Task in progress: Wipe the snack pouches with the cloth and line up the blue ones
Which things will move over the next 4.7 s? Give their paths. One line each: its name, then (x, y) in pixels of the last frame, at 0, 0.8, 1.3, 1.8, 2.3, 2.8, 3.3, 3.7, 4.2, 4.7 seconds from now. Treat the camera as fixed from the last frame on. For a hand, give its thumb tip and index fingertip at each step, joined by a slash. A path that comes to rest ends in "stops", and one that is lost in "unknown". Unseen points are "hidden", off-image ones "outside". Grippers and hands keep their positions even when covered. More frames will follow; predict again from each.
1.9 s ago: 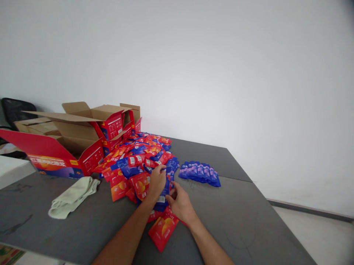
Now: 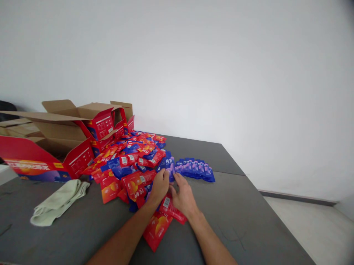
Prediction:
blue snack pouch: (170, 167) (203, 165) (204, 166) (203, 168) stops
blue snack pouch: (163, 164) (163, 164) (163, 164) (163, 164) (167, 164) (166, 164) (173, 171) (177, 171) (177, 173) (178, 185)
left hand: (170, 171)/(171, 176) (203, 173)/(203, 166) (205, 175)/(205, 169) (193, 175)/(195, 167) (168, 180)/(167, 173) (161, 171)/(161, 172) (170, 170)/(168, 173) (178, 178)/(175, 182) (179, 184)/(177, 182) (180, 185)/(178, 185)
right hand: (173, 186)/(173, 173) (208, 174)/(206, 168) (209, 177)/(207, 170) (206, 174)/(206, 167) (182, 181)/(178, 176) (176, 183)/(171, 180) (176, 179)/(174, 181) (180, 178)/(180, 182) (178, 180)/(179, 182) (183, 175)/(182, 182)

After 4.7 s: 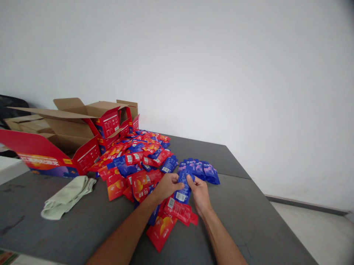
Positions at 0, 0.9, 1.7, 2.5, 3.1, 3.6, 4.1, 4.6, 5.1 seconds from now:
blue snack pouch: (184, 186) (185, 182) (191, 165) (205, 166) (205, 168) stops
blue snack pouch: (169, 165) (169, 165) (169, 165) (169, 165) (169, 165) (173, 161) (173, 165) (183, 167) (184, 169)
left hand: (186, 187)/(183, 186) (186, 187)/(185, 179) (189, 174)/(188, 164) (199, 171)/(202, 169) (201, 173)/(204, 172) (175, 169)/(175, 165) (168, 167)/(170, 167) (180, 172)/(181, 170) (182, 181)/(182, 179)
right hand: (190, 177)/(187, 184) (189, 175)/(186, 179) (194, 176)/(197, 167) (210, 175)/(208, 170) (209, 175)/(207, 170) (195, 176)/(191, 169) (187, 179)/(183, 174) (184, 178)/(183, 181) (189, 177)/(187, 185)

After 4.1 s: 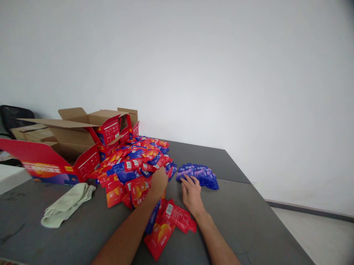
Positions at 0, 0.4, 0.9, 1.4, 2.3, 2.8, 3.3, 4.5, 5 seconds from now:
blue snack pouch: (171, 171) (180, 172) (181, 175) (186, 169) (195, 172) (192, 173) stops
left hand: (166, 173)/(169, 173) (178, 177)/(179, 175) (179, 187)/(180, 185) (185, 175)/(182, 165) (190, 176)/(192, 171) unknown
right hand: (185, 185)/(180, 179) (181, 184)/(181, 187) (186, 182)/(185, 191) (200, 179)/(201, 173) (204, 181)/(204, 175) (204, 181)/(204, 174) (201, 180)/(202, 173) (195, 183)/(191, 179) (193, 183)/(189, 180)

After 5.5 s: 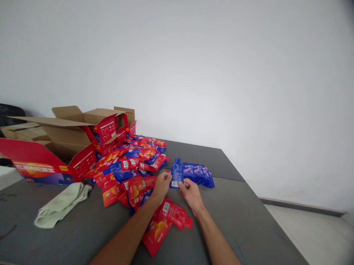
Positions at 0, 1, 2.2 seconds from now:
blue snack pouch: (177, 174) (168, 184) (194, 169)
left hand: (172, 176)/(172, 179) (163, 165)/(163, 173) (194, 167)/(194, 164)
right hand: (180, 182)/(180, 185) (174, 187)/(176, 192) (199, 174)/(195, 171)

